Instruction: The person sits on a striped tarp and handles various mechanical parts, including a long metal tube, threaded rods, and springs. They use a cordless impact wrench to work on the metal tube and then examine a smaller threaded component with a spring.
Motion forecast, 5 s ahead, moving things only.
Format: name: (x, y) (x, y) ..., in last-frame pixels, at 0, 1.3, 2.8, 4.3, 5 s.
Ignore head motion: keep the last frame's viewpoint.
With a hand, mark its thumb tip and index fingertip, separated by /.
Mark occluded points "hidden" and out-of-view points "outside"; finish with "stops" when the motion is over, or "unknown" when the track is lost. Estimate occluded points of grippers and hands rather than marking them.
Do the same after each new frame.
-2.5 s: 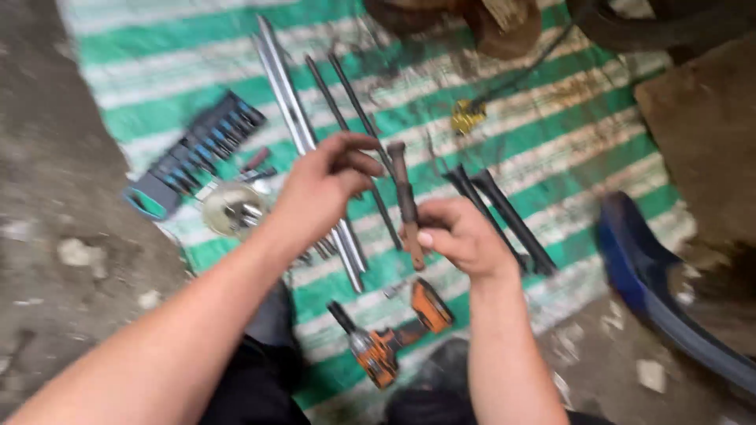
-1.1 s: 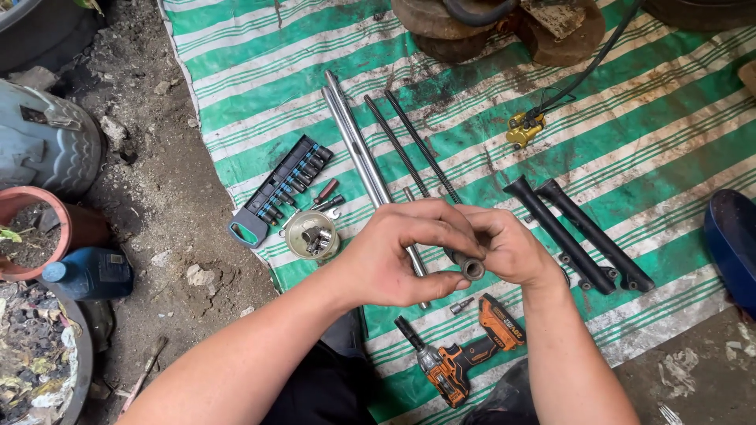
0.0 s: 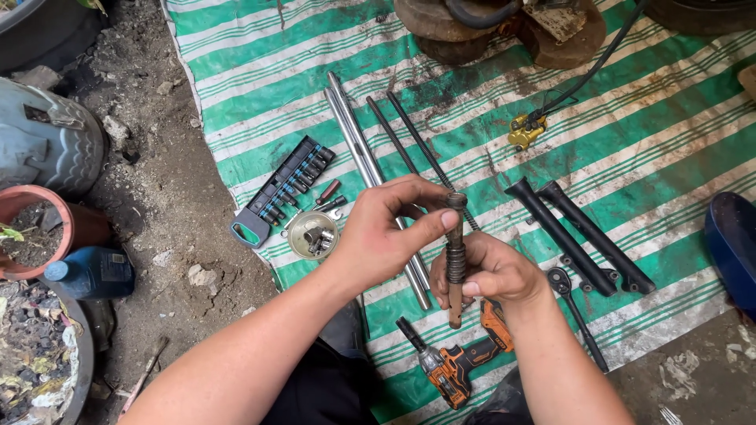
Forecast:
rusty damper rod with short spring: (455, 260) (453, 236) (446, 221) (449, 223) (414, 217)
left hand: (456, 216)/(456, 198) (455, 253)/(469, 233) (431, 201)/(429, 195) (420, 212)/(446, 178) (400, 159)/(411, 154)
right hand: (463, 292)/(437, 285) (473, 286)/(436, 245) (470, 256)/(456, 233) (475, 257)/(447, 234) (438, 268)/(418, 274)

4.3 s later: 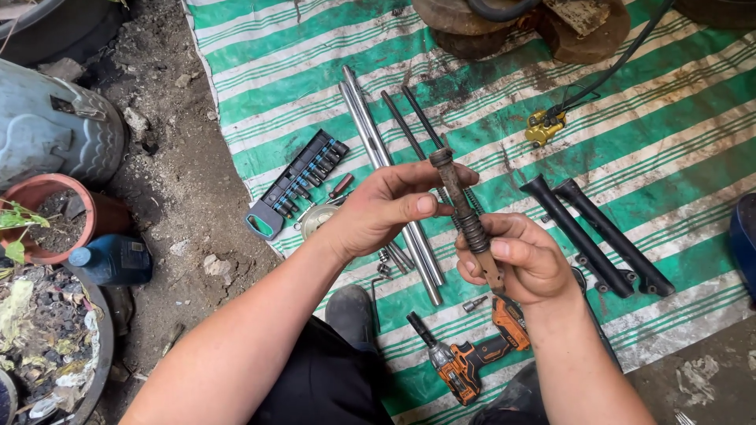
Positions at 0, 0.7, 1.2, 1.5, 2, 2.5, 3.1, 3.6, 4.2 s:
rusty damper rod with short spring: (467, 217) (431, 211) (451, 217) (459, 234) (446, 230) (451, 250) (455, 248) stops
left hand: (438, 205)/(465, 171) (418, 152)/(429, 147) (430, 165)/(452, 165) (443, 185)/(464, 185) (437, 169)/(445, 167) (448, 195)/(466, 197) (441, 209)/(460, 192) (442, 218)/(463, 196) (453, 248)/(468, 215)
right hand: (492, 252)/(463, 228) (454, 263)/(433, 268) (473, 238)/(445, 253) (474, 233)/(444, 243) (457, 238)/(433, 243) (459, 233)/(437, 235) (463, 237)/(440, 234) (464, 233)/(442, 228) (460, 245)/(451, 234)

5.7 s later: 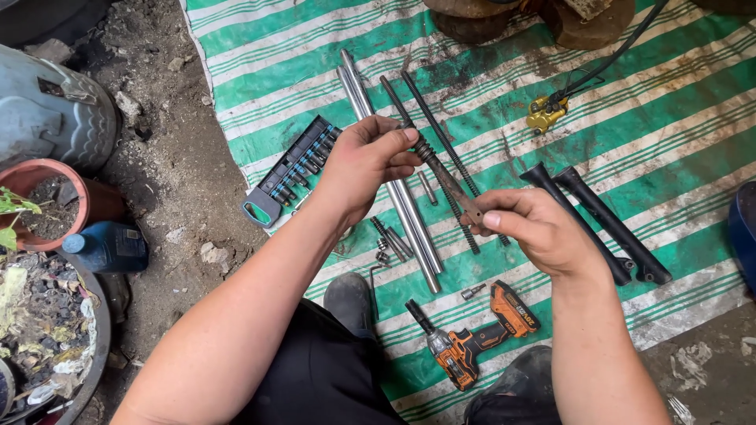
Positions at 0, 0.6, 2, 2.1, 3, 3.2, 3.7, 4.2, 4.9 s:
rusty damper rod with short spring: (439, 172) (451, 168) (443, 148) (443, 148) (445, 148) (446, 150) (449, 152) (451, 149) (441, 173)
left hand: (416, 132)/(411, 135) (435, 142)/(428, 137) (451, 156)/(448, 142) (452, 158)/(450, 142) (461, 172)/(456, 150) (460, 171)/(456, 149) (463, 176)/(458, 157) (460, 174)/(468, 142) (431, 139)/(433, 105)
right hand: (487, 214)/(472, 217) (499, 218)/(479, 226) (494, 203)/(472, 215) (494, 204)/(470, 218) (484, 214)/(467, 214) (485, 211)/(466, 215) (484, 207)/(468, 223) (461, 233)/(466, 215) (444, 253)/(459, 235)

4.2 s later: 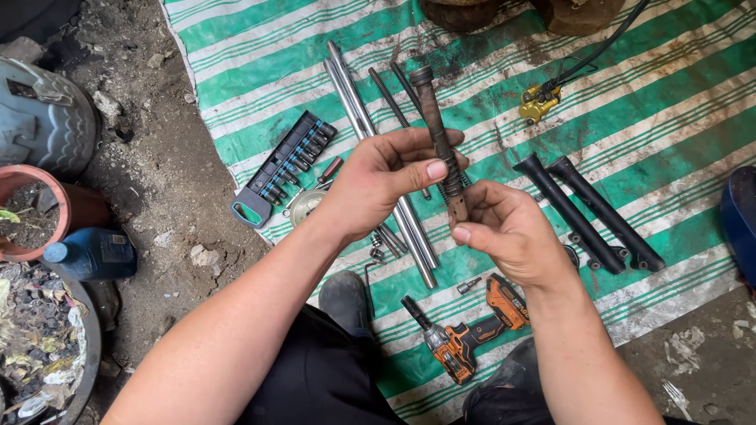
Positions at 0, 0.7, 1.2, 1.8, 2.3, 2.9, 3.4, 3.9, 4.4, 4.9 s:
rusty damper rod with short spring: (441, 144) (431, 169) (425, 173) (422, 166) (421, 167) (419, 145) (456, 178) (415, 156) (417, 166) (429, 191)
left hand: (451, 170)/(459, 136) (420, 134)/(421, 98) (414, 124)/(413, 86) (409, 119)/(404, 93) (410, 119)/(400, 95) (430, 142)/(414, 91) (463, 184)/(469, 136) (399, 112)/(387, 92) (401, 123)/(387, 123) (419, 163)/(414, 170)
right hand: (453, 230)/(458, 212) (436, 251)/(452, 232) (442, 249)/(453, 229) (438, 245)/(441, 225) (443, 238)/(439, 227) (439, 216)/(435, 182) (448, 207)/(445, 178) (453, 212)/(440, 190) (463, 222)/(444, 181) (455, 222)/(440, 184)

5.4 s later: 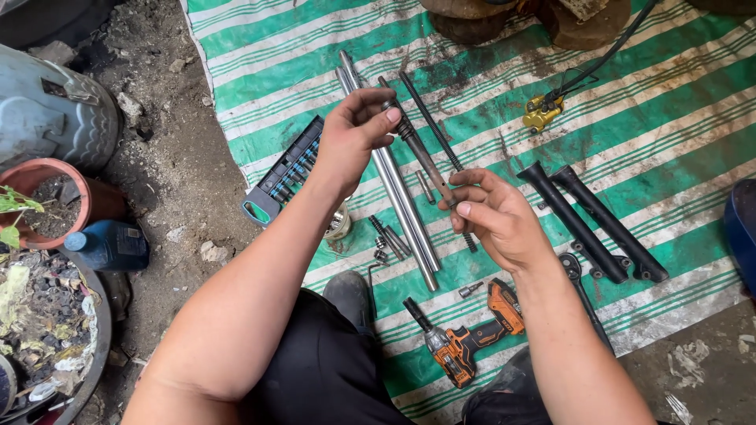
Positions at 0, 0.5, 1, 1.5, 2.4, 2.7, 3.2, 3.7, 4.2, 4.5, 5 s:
rusty damper rod with short spring: (421, 153) (424, 153) (425, 152) (425, 149) (429, 147) (430, 147) (431, 148) (434, 148) (437, 147) (438, 163) (436, 196)
left hand: (398, 112)/(391, 96) (396, 113)/(392, 89) (394, 116)/(391, 95) (398, 119)/(397, 89) (402, 124)/(403, 91) (400, 125)/(402, 92) (399, 126)/(402, 91) (398, 125)/(402, 93) (399, 124)/(401, 95) (405, 162)/(410, 141) (420, 182)/(435, 161)
right hand: (460, 208)/(453, 180) (464, 202)/(460, 178) (469, 200)/(465, 178) (467, 201)/(468, 177) (474, 197)/(478, 174) (473, 198)/(478, 174) (471, 199)/(477, 174) (478, 194)/(483, 172) (482, 190)/(486, 171) (483, 181)/(485, 168) (433, 214)/(438, 194)

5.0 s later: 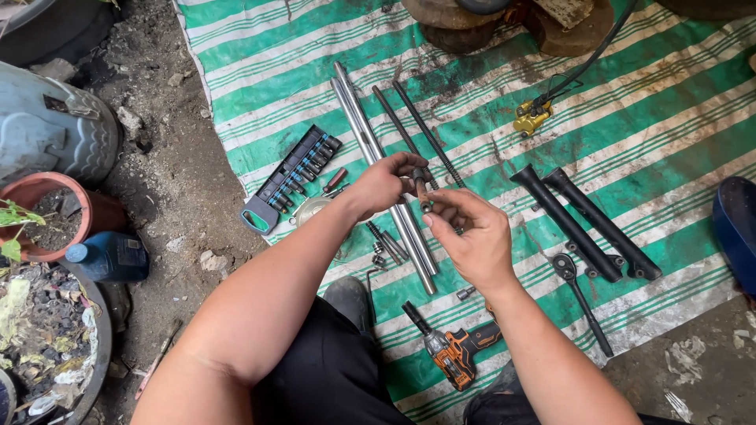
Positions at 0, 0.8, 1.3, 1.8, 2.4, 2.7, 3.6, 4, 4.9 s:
rusty damper rod with short spring: (422, 191) (418, 190) (414, 192) (420, 193) (404, 204) (388, 224) (385, 194) stops
left hand: (414, 185)/(428, 165) (415, 184)/(425, 166) (414, 181)/(426, 162) (415, 182)/(427, 164) (393, 172)/(404, 153) (381, 178)/(393, 160) (373, 196)/(392, 164) (384, 201)/(397, 171) (394, 207)/(398, 172)
right hand: (426, 215)/(431, 195) (435, 209)/(427, 192) (428, 214)/(421, 197) (429, 212)/(421, 193) (436, 225)/(430, 220) (415, 253)/(417, 247) (433, 219)/(439, 211) (431, 224)/(439, 222) (425, 218)/(426, 215)

